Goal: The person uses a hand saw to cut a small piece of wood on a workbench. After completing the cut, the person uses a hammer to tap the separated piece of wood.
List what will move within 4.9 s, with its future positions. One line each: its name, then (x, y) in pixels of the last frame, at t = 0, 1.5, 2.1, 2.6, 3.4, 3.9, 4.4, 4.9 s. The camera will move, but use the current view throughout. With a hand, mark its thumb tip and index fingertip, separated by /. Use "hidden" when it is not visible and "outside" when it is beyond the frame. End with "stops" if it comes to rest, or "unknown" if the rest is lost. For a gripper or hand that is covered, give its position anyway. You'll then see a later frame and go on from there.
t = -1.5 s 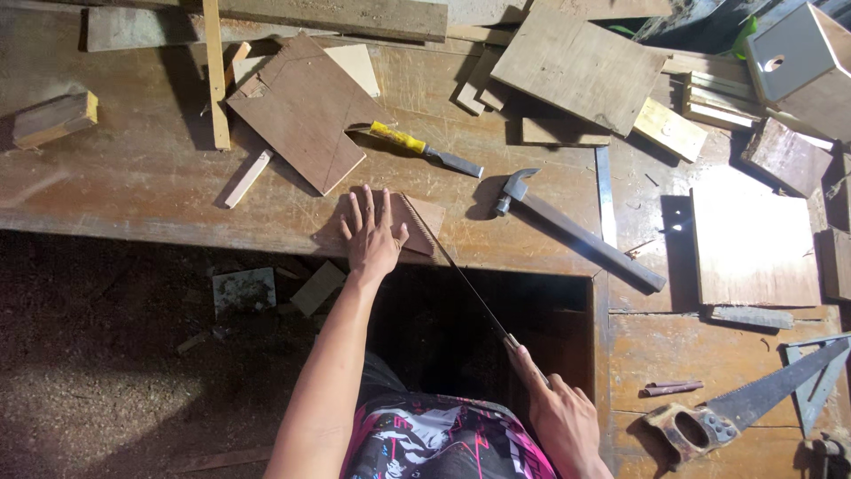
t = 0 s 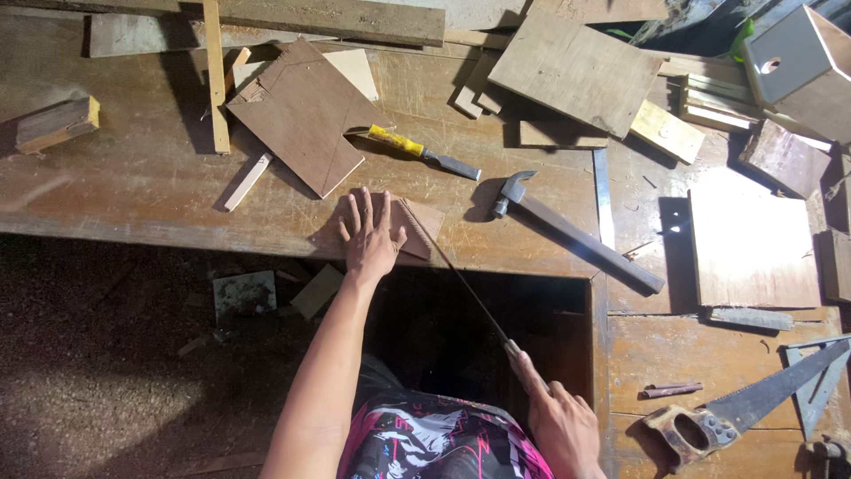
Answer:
hand saw with pale wooden handle: (491, 319) (491, 322) (496, 325) (476, 314) (484, 323) (486, 318) (495, 328) (475, 309)
right hand: (542, 402)/(525, 350) (540, 407)/(526, 359) (544, 405)/(528, 354) (524, 399)/(513, 352) (527, 405)/(515, 355) (532, 399)/(518, 349) (534, 405)/(525, 357) (514, 377)/(508, 336)

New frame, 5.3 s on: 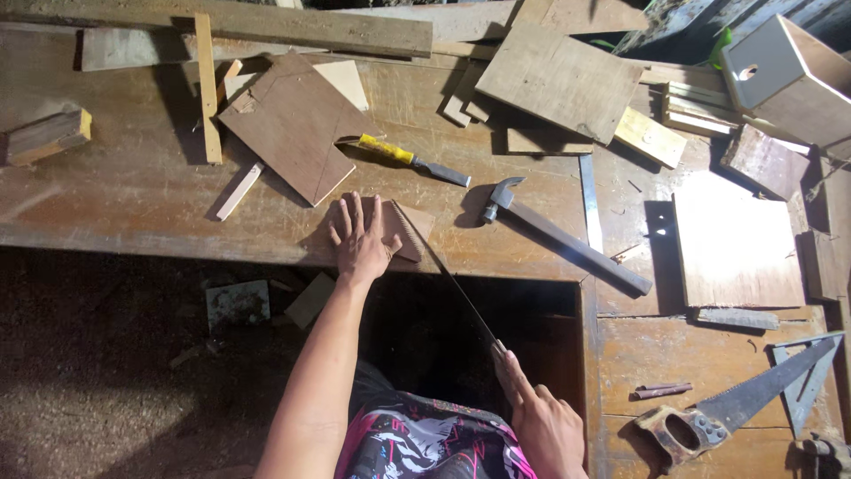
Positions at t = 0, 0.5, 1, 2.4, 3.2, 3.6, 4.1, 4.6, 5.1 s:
left hand: (401, 236)/(377, 196) (399, 233)/(375, 196) (400, 232)/(374, 197) (400, 236)/(374, 197) (400, 240)/(374, 195) (399, 241)/(369, 194) (398, 242)/(369, 195) (395, 243)/(363, 195) (398, 242)/(360, 198)
right hand: (521, 399)/(512, 352) (518, 400)/(511, 354) (527, 379)/(519, 339) (524, 376)/(531, 351) (510, 379)/(516, 354) (506, 368)/(512, 342) (509, 363)/(513, 337) (511, 366)/(515, 342) (509, 367)/(514, 345)

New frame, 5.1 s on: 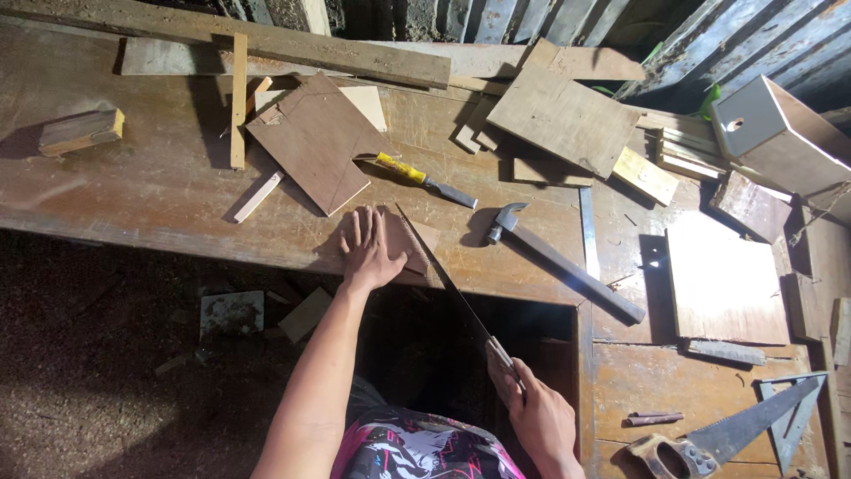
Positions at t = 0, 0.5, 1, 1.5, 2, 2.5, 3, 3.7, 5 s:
hand saw with pale wooden handle: (476, 321) (476, 324) (482, 326) (484, 329) (476, 319) (477, 324) (471, 344) (488, 338) (488, 336)
right hand: (511, 380)/(516, 359) (511, 382)/(516, 362) (516, 383)/(522, 363) (519, 387)/(525, 368) (509, 377)/(515, 360) (507, 382)/(514, 364) (503, 458)/(508, 386) (536, 413)/(542, 382) (534, 410)/(542, 379)

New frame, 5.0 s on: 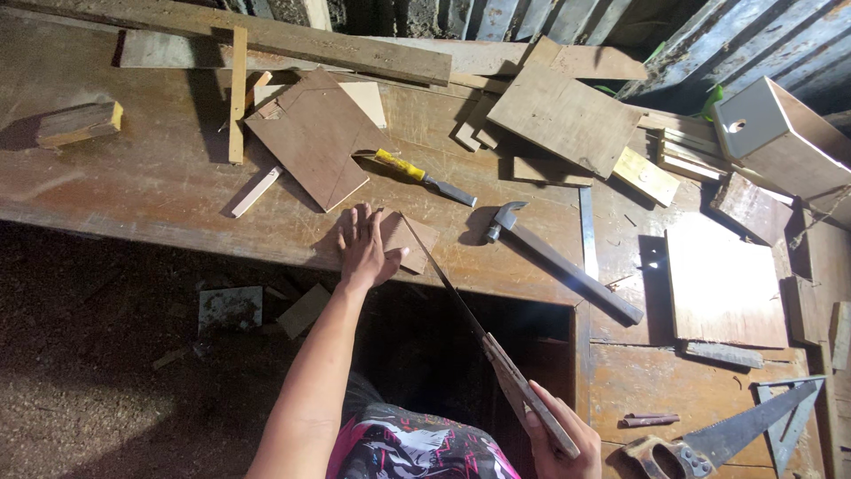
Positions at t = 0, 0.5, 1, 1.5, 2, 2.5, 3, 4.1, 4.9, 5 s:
hand saw with pale wooden handle: (484, 338) (485, 339) (488, 347) (485, 348) (487, 349) (483, 350) (483, 353) (478, 361) (484, 348) (511, 346)
right hand: (529, 413)/(537, 382) (528, 415)/(536, 386) (530, 421)/(539, 395) (527, 425)/(535, 402) (530, 424)/(537, 400) (524, 425)/(531, 401) (525, 427)/(533, 405) (519, 434)/(527, 412) (535, 428)/(540, 405) (552, 428)/(558, 403)

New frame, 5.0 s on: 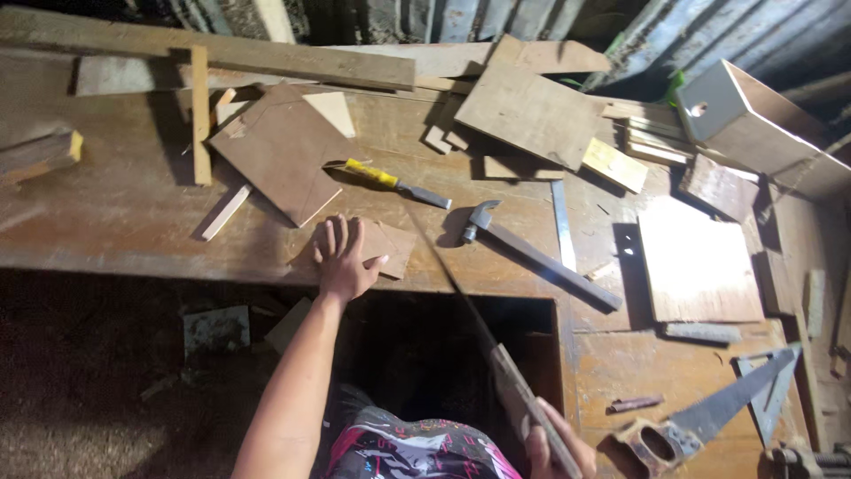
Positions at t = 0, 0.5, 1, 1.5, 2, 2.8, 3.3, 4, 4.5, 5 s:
hand saw with pale wooden handle: (492, 346) (576, 277) (589, 279) (597, 241) stops
small square plywood piece: (383, 247) (397, 250) (418, 259) (508, 272) (451, 255) (394, 225) (384, 241) (404, 234) stops
red-handled pliers: hidden hidden (622, 245) (614, 240) (620, 207) (444, 215) (445, 211) (452, 223) (459, 217) (449, 228)
left hand: (383, 258)/(355, 217) (401, 262)/(385, 225) (442, 283)/(406, 228) (517, 305)/(487, 238) (471, 282)/(433, 230) (414, 258)/(362, 201) (372, 234)/(354, 235) (394, 216)/(380, 212) (398, 213)/(387, 211) (387, 205)/(383, 216)
right hand: (538, 423)/(544, 397) (538, 344)/(555, 314) (563, 331)/(573, 323) (606, 263)/(611, 248) (628, 199)/(631, 191) (432, 242)/(433, 217) (449, 253)/(446, 211) (453, 246)/(445, 223) (454, 243)/(449, 224) (453, 244)/(440, 236)

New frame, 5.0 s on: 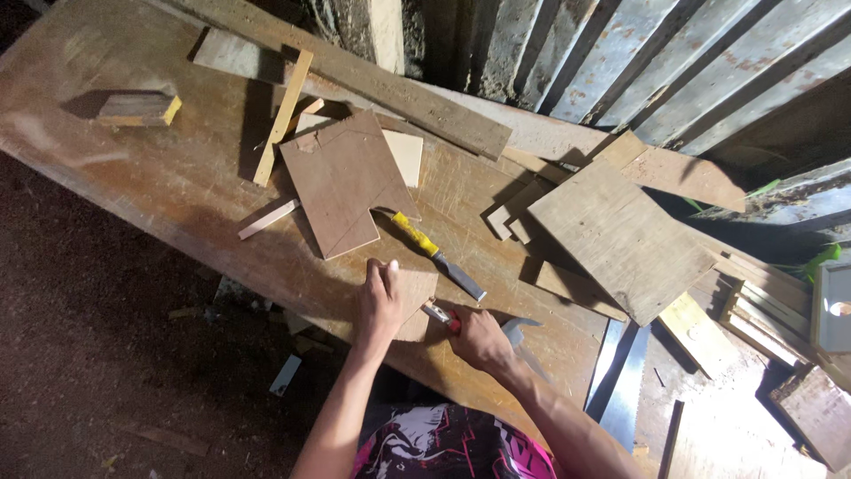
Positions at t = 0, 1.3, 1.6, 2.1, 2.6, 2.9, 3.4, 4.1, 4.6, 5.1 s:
small square plywood piece: (407, 303) (407, 281) (406, 279) (406, 284) (409, 249) (402, 242) (401, 236) (428, 286) (440, 300) (446, 302)
red-handled pliers: (447, 319) (443, 307) (443, 307) (446, 312) (455, 266) (450, 253) (448, 243) (488, 292) (506, 303) (512, 298)
left hand: (393, 267)/(389, 274) (384, 228)/(385, 246) (384, 226)/(390, 253) (395, 231)/(389, 265) (419, 249)/(414, 235) (413, 237)/(391, 237) (411, 231)/(395, 223) (432, 280)/(432, 269) (444, 295)/(445, 284) (454, 299)/(455, 286)
right hand: (454, 329)/(447, 313) (442, 320)/(448, 312) (444, 317)/(449, 311) (447, 315)/(452, 313) (463, 265)/(465, 267) (461, 251)/(461, 254) (461, 245)/(460, 248) (480, 312)/(490, 287) (510, 317)/(509, 296) (518, 305)/(517, 282)

